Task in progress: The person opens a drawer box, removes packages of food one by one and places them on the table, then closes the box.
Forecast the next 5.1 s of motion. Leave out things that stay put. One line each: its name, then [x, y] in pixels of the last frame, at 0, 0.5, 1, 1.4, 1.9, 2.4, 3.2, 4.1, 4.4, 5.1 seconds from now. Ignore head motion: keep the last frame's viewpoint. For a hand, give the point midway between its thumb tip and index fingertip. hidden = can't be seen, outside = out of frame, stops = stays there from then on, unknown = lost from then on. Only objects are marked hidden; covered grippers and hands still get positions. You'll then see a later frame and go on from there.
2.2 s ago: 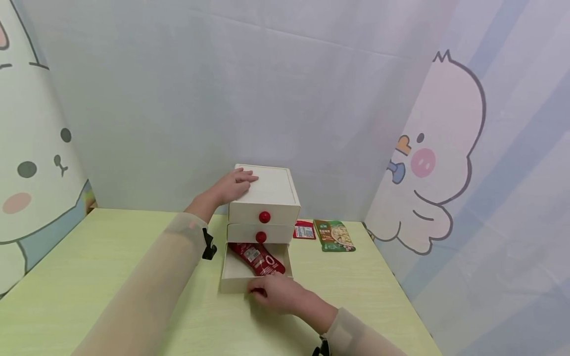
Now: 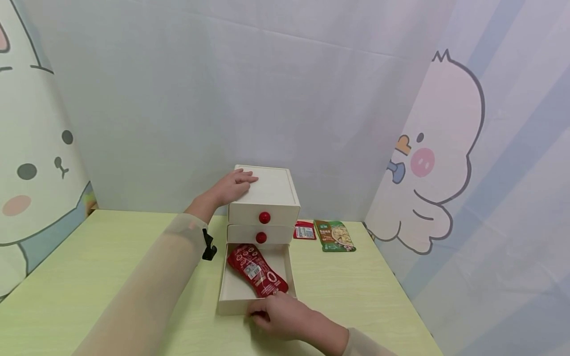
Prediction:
red spouted sauce pouch: [256, 271] [256, 271] [256, 271] [256, 271] [256, 271] [256, 271] [256, 272] [258, 270] [260, 265] [273, 275]
right hand: [248, 328] [249, 329] [250, 328] [253, 322] [255, 281] [258, 273] [256, 278] [255, 268] [255, 263] [267, 273]

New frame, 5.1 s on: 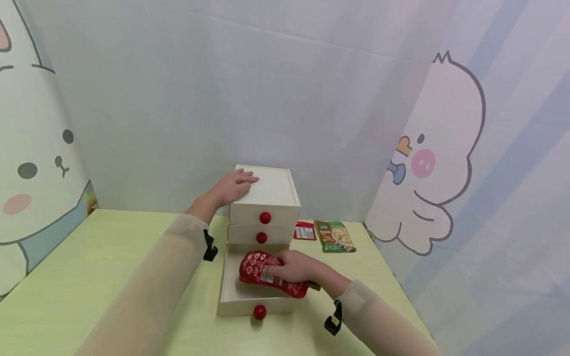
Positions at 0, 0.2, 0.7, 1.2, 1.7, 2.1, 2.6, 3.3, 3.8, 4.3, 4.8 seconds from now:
red spouted sauce pouch: [273, 275] [281, 276] [311, 271] [329, 264] [322, 263] stops
right hand: [267, 273] [275, 274] [306, 269] [325, 263] [323, 258] [320, 255] [323, 256] [321, 254] [308, 256] [277, 288] [259, 326]

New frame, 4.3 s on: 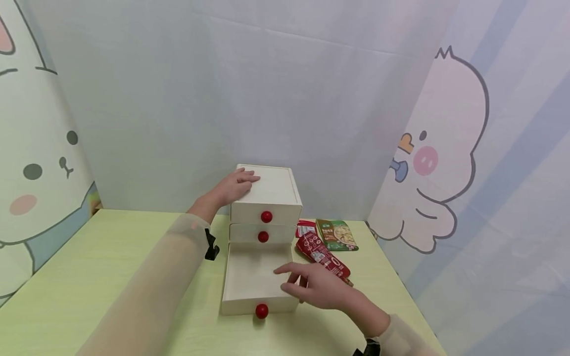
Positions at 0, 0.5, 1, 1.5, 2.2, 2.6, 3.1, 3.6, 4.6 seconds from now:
white drawer with red knob: [259, 282] [259, 282] [259, 281] [259, 280] [259, 276] [259, 272] [259, 269] [258, 267] [258, 264]
right hand: [278, 287] [260, 324] [256, 326] [256, 324] [255, 313] [254, 306] [254, 302] [255, 293] [254, 284]

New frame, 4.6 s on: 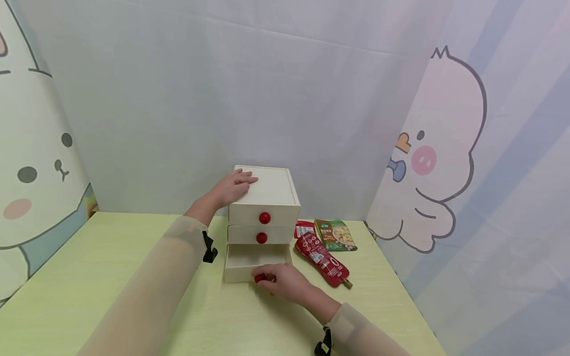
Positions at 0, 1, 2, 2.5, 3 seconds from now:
right hand: [253, 285] [252, 278] [252, 270] [252, 266] unknown

